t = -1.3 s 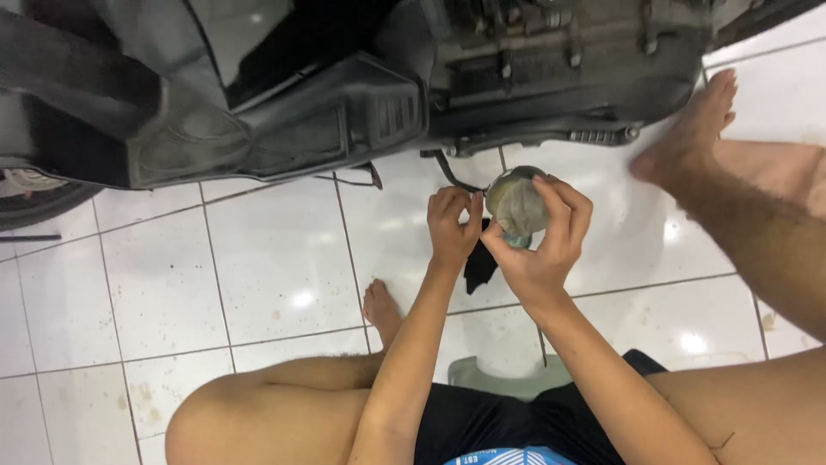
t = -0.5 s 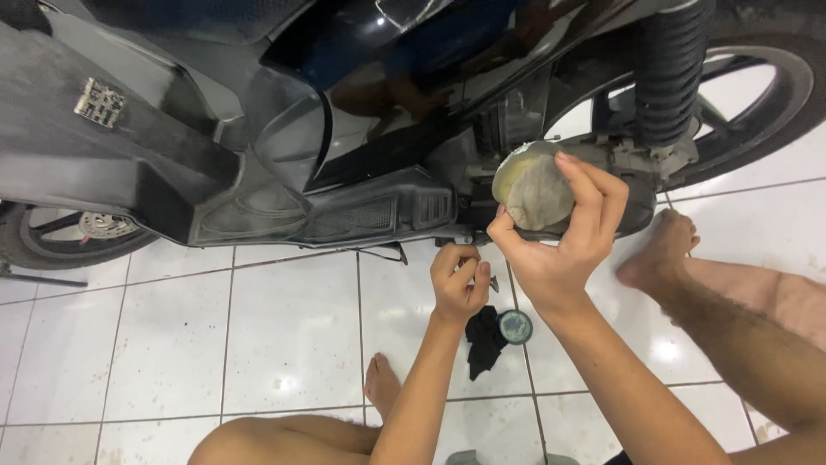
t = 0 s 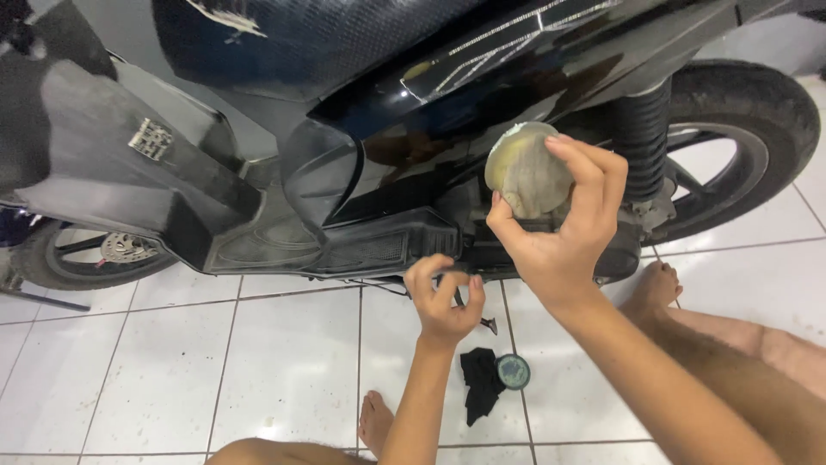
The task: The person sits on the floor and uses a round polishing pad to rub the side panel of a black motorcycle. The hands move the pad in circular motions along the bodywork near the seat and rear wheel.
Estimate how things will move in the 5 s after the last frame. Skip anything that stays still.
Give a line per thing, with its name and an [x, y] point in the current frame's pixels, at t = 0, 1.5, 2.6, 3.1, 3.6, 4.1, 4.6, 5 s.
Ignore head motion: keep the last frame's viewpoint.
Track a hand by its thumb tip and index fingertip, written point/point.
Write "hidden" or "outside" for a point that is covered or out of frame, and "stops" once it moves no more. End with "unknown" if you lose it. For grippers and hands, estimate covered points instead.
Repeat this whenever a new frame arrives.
round grey polishing pad: [530, 169] [540, 99] [550, 99] [562, 90] [533, 107] [510, 128] [512, 117] [543, 111]
left hand: [472, 275]/[467, 284] [449, 264]/[456, 266] [453, 262]/[460, 263] stops
right hand: [506, 188]/[551, 145] [517, 119]/[517, 94] [533, 115]/[521, 91] [545, 104]/[535, 76] [517, 123]/[506, 102] [495, 147]/[482, 130] [500, 138]/[490, 119] [518, 137]/[516, 117]

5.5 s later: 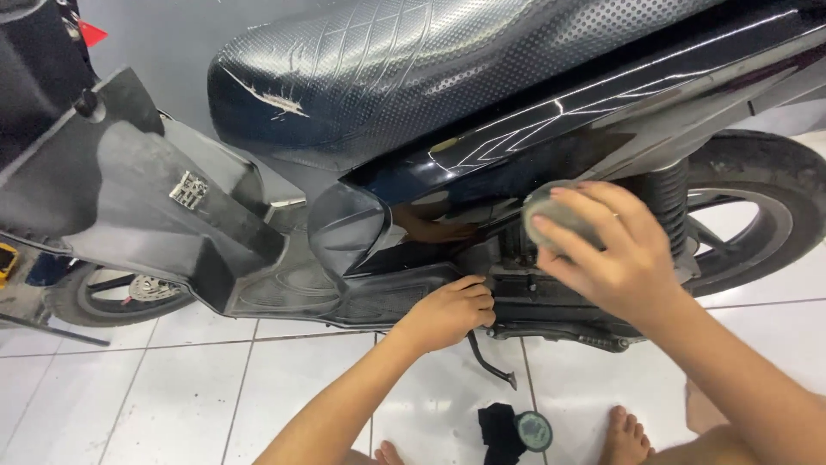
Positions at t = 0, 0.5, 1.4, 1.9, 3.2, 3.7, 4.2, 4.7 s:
round grey polishing pad: [560, 218] [545, 215] [558, 220] [601, 188] [560, 211] [590, 198] [612, 193] [636, 188]
right hand: [550, 229]/[541, 222] [527, 231]/[517, 224] [541, 232]/[544, 227] [563, 197]/[581, 190] [541, 227]/[542, 217] [570, 204]/[575, 205] [586, 212]/[590, 204] [612, 198]/[627, 193]

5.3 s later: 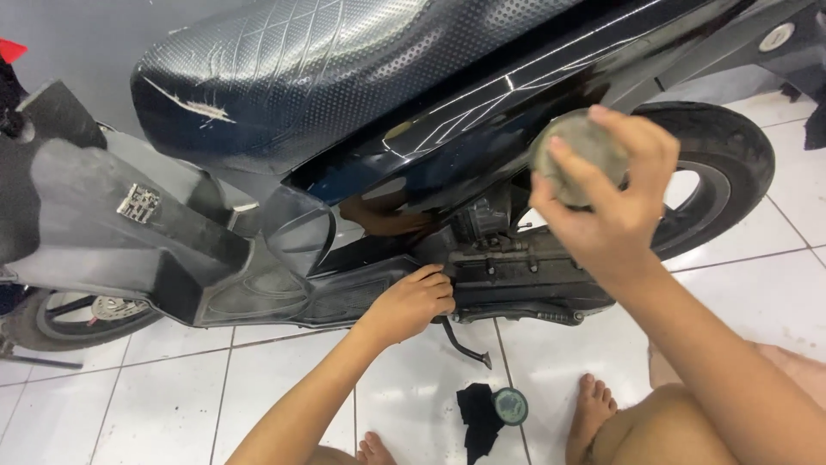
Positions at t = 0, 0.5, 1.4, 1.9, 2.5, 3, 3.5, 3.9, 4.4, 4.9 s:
round grey polishing pad: [578, 156] [572, 152] [549, 138] [516, 156] [499, 157] [463, 177] [451, 176] [407, 209] [422, 203] [452, 192]
left hand: [433, 302]/[446, 311] [431, 301]/[446, 312] [431, 302]/[446, 312] [432, 302]/[446, 313] [432, 304]/[445, 313] [430, 301]/[445, 312] [433, 301]/[445, 313] [435, 300]/[445, 312] [436, 301]/[448, 306] [336, 278]/[324, 296]
right hand: [543, 164]/[550, 149] [546, 157]/[550, 140] [497, 156]/[518, 137] [484, 167]/[487, 158] [468, 171]/[480, 149] [432, 193]/[444, 176] [424, 186]/[434, 172] [396, 223]/[387, 216] [411, 223]/[409, 214] [434, 198]/[441, 201]

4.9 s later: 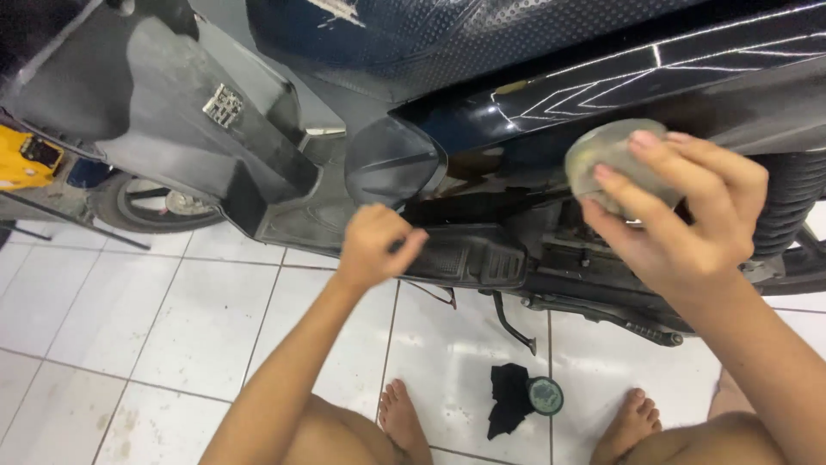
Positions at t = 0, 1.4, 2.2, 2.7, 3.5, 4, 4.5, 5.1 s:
round grey polishing pad: [622, 168] [593, 206] [560, 212] [533, 216] [511, 188] [498, 173] [480, 173] [475, 177]
left hand: [422, 230]/[405, 245] [465, 270]/[493, 271] [463, 273]/[495, 271] [463, 270]/[497, 269] [461, 273]/[495, 269] [459, 266]/[496, 267] [457, 263]/[495, 268] [464, 259]/[495, 266]
right hand: [591, 169]/[603, 176] [567, 213]/[577, 214] [542, 231]/[547, 223] [518, 228]/[514, 223] [488, 204]/[487, 200] [480, 171]/[482, 186] [464, 183]/[471, 192] [465, 184]/[468, 192]

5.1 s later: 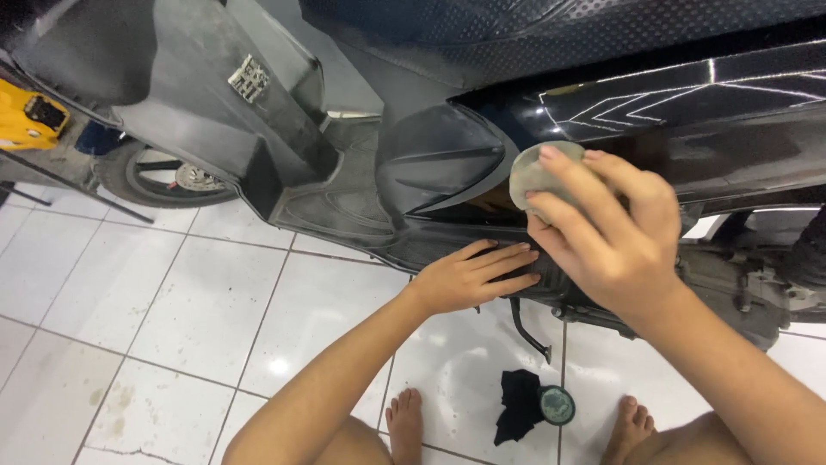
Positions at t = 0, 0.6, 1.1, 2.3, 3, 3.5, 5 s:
round grey polishing pad: [550, 180] [545, 212] [578, 214] [602, 220] [580, 226] [564, 225] [554, 229]
left hand: [501, 263]/[535, 274] [499, 263]/[536, 274] [501, 264]/[535, 276] [501, 275]/[525, 283] [509, 291]/[528, 283] [508, 287]/[530, 283] [373, 274]/[374, 225]
right hand: [537, 187]/[539, 196] [534, 220]/[541, 226] [558, 227]/[571, 228] [581, 234]/[595, 234] [564, 236]/[575, 240] [556, 243]/[552, 244] [563, 244]/[541, 232]

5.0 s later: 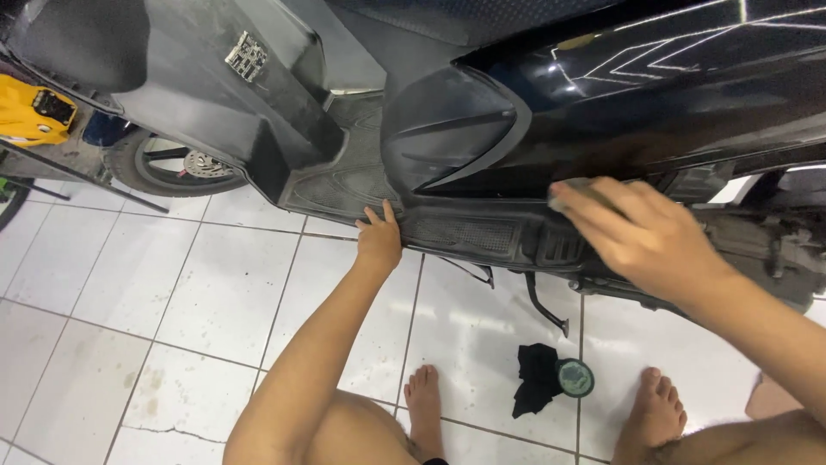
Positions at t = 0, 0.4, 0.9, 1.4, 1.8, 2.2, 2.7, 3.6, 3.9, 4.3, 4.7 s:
round grey polishing pad: [574, 196] [566, 200] [548, 199] [552, 196] [532, 195] [539, 191] [513, 198] [512, 196] [510, 193] [493, 199] [492, 198]
right hand: [584, 213]/[561, 200] [573, 208]/[555, 203] [547, 210]/[540, 204] [562, 193]/[531, 197] [534, 197]/[516, 202] [521, 195]/[520, 192] [500, 206]/[494, 201] [499, 206]/[495, 200] [495, 200]/[487, 195] [485, 206]/[478, 206] [489, 206]/[478, 205]

